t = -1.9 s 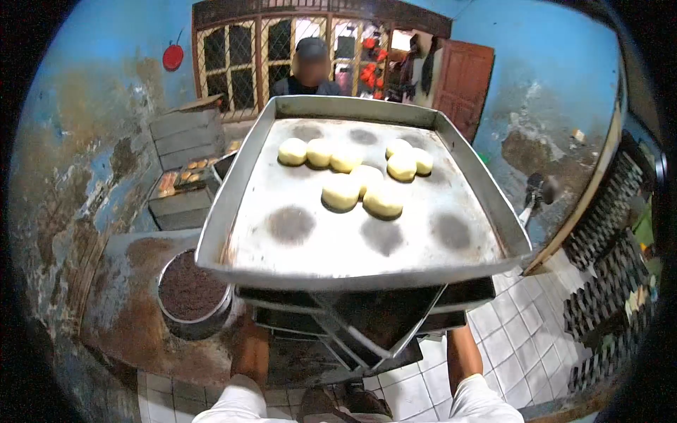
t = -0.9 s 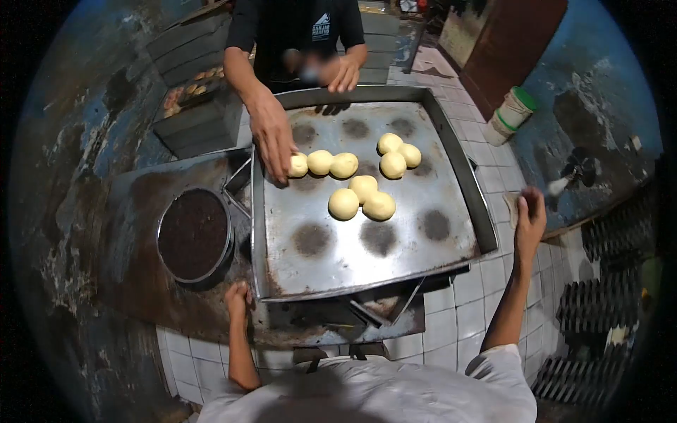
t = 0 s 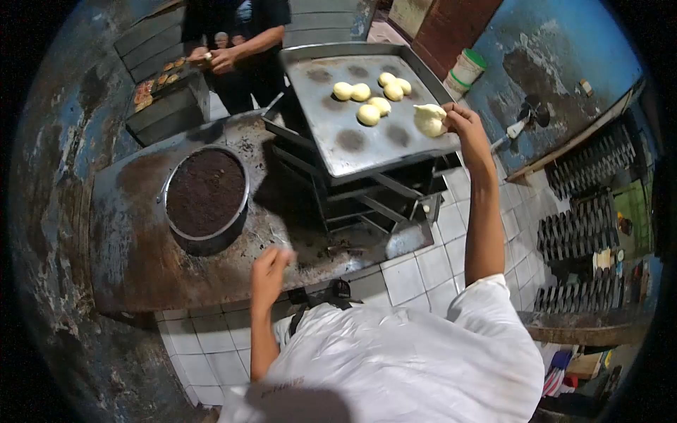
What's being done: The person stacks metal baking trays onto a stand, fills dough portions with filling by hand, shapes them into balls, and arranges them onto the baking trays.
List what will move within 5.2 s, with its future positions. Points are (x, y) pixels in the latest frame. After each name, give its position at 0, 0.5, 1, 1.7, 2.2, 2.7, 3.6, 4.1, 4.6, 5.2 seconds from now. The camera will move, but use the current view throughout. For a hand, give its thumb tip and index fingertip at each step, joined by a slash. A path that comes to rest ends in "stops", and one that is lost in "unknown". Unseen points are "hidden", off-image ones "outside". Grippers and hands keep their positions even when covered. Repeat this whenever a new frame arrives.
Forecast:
pale dough ball: (428, 119) (354, 262) (280, 301) (196, 276) (208, 259) (269, 242) (284, 254) (236, 249) (211, 242) (208, 247)
metal spoon: hidden hidden hidden (207, 230) (201, 242) (330, 254) hidden hidden hidden hidden
left hand: (285, 252)/(290, 258) (358, 262)/(356, 257) (263, 300)/(273, 287) (175, 269)/(185, 266) (184, 254)/(191, 248) (243, 232)/(257, 224) (289, 271)/(280, 245) (207, 256)/(217, 238) (188, 246)/(194, 237) (180, 249)/(186, 241)
right hand: (445, 116)/(437, 116) (370, 247)/(365, 252) (355, 249)/(356, 251) (219, 225)/(214, 223) (212, 240)/(214, 241) (335, 258)/(335, 259) (295, 265)/(286, 242) (228, 257)/(229, 241) (204, 262)/(201, 245) (197, 271)/(188, 252)

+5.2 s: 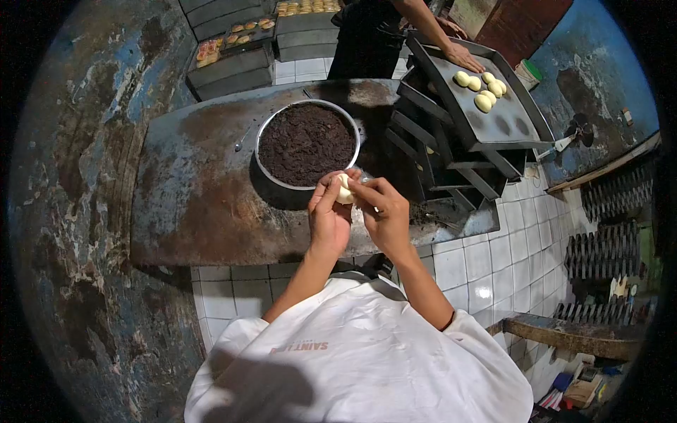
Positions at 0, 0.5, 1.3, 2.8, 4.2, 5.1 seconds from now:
pale dough ball: (344, 189) (348, 191) (409, 179) (473, 117) stops
pale dough ball: (482, 103) (482, 103) (482, 103) (482, 104) (315, 227) (354, 197)
metal spoon: hidden hidden hidden hidden (347, 162) (372, 200)
left hand: (334, 180)/(341, 173) (341, 184)/(349, 178) (408, 158)/(417, 165) (377, 211)/(377, 205) (289, 217)/(299, 215) (336, 185)/(346, 180)
right hand: (353, 206)/(354, 183) (358, 193)/(360, 180) (428, 183)/(429, 164) (491, 105)/(489, 98) (363, 179)/(360, 174) (377, 212)/(379, 212)

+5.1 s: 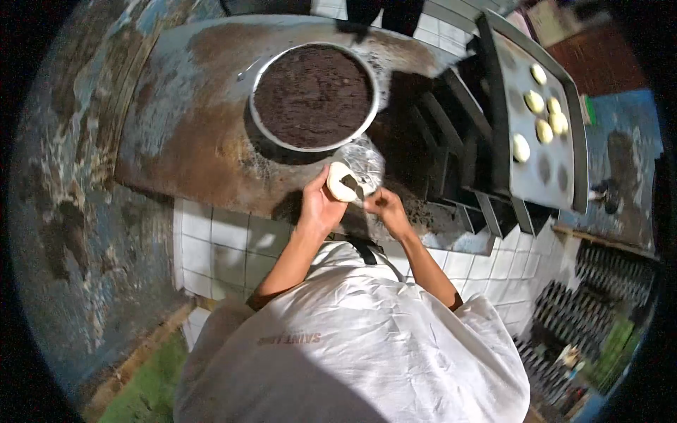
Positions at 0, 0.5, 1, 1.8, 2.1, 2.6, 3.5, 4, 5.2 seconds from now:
pale dough ball: (342, 182) (424, 231) (411, 230) (302, 231) (310, 230) (350, 243) (546, 143) hidden (522, 100)
pale dough ball: (544, 131) (544, 131) (544, 131) (544, 131) (544, 131) (544, 131) hidden hidden (414, 221)
metal spoon: (361, 194) (472, 250) (472, 250) (472, 250) (472, 250) (472, 250) (472, 250) (472, 250) hidden
left hand: (324, 164)/(338, 161) (402, 206)/(419, 208) (400, 233)/(394, 208) (290, 219)/(311, 217) (300, 215)/(314, 199) (342, 224)/(356, 225) (484, 240)/(488, 206) (362, 239)/(364, 228) (429, 223)/(439, 219)
right hand: (364, 205)/(367, 205) (436, 211)/(415, 206) (427, 239)/(423, 224) (313, 233)/(323, 210) (316, 236)/(325, 219) (356, 244)/(365, 230) (543, 161)/(548, 139) (512, 80)/(510, 56) (454, 211)/(434, 225)

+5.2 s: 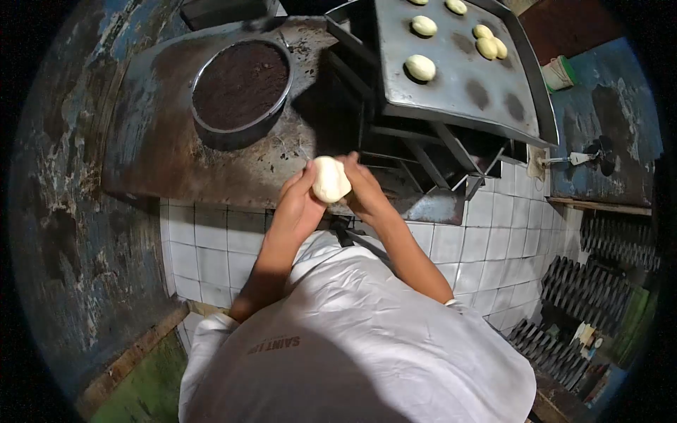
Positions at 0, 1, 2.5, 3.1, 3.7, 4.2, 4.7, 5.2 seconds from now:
pale dough ball: (330, 179) (182, 161) (301, 176) (223, 160) (194, 165) (198, 172) (229, 176) (325, 188)
left hand: (306, 161)/(324, 159) (173, 157)/(183, 153) (299, 193)/(300, 165) (206, 155)/(219, 144) (176, 159)/(189, 151) (187, 166)/(198, 157) (215, 160)/(227, 160) (317, 160)/(336, 170)
right hand: (349, 150)/(331, 171) (240, 125)/(245, 121) (316, 191)/(304, 152) (236, 171)/(231, 148) (194, 183)/(195, 163) (185, 186)/(189, 168) (224, 171)/(229, 164) (333, 174)/(348, 149)

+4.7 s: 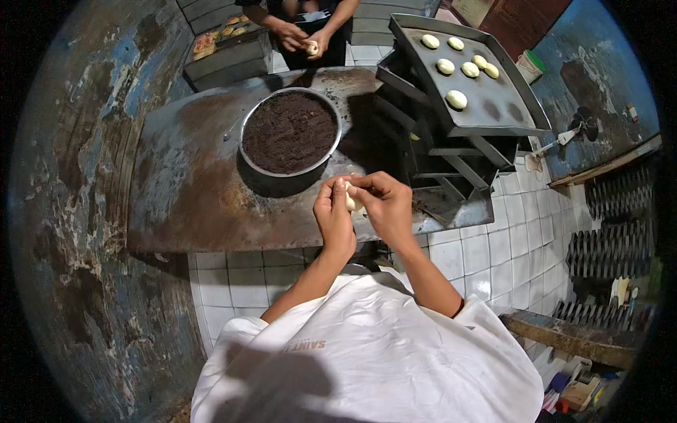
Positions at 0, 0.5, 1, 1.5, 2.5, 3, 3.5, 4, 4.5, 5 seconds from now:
pale dough ball: (349, 197) (426, 194) (505, 109) (493, 104) stops
pale dough ball: (491, 71) (491, 71) (491, 71) (491, 71) (491, 71) (491, 71) (483, 62) (513, 135) (401, 215) (301, 225)
left hand: (341, 181)/(351, 181) (429, 169)/(439, 175) (375, 201)/(376, 191) (336, 240)/(338, 232) (411, 165)/(411, 161) (337, 229)/(336, 225) (345, 214)/(346, 210) (508, 133)/(500, 124) (382, 208)/(392, 201) (279, 216)/(289, 214)
right hand: (353, 189)/(355, 183) (440, 178)/(439, 161) (505, 109)/(502, 93) (474, 85)/(472, 60) (496, 59)/(496, 54) (472, 75)/(467, 66) (485, 65)/(484, 61) (524, 115)/(506, 120) (431, 189)/(413, 206) (395, 197)/(388, 183)

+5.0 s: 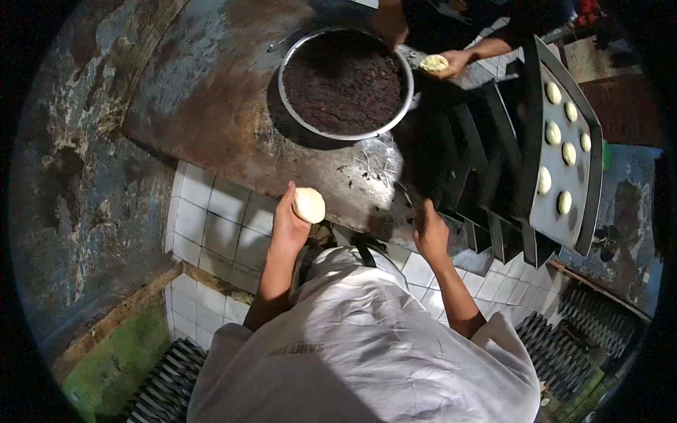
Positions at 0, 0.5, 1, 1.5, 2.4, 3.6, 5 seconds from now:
pale dough ball: (309, 205) (266, 171) (371, 179) (470, 252) (416, 262) (375, 298) (610, 288)
metal spoon: (407, 197) (324, 127) (378, 188) hidden hidden hidden hidden
left hand: (289, 185)/(301, 184) (252, 163)/(262, 159) (345, 157)/(362, 155) (432, 207)/(452, 214) (388, 219)/(379, 191) (364, 207)/(381, 200) (526, 275)/(532, 263)
right hand: (421, 225)/(423, 208) (335, 134)/(340, 123) (381, 200)/(385, 198) (455, 240)/(455, 238) (401, 245)/(413, 222) (381, 246)/(392, 228) (584, 255)/(598, 241)

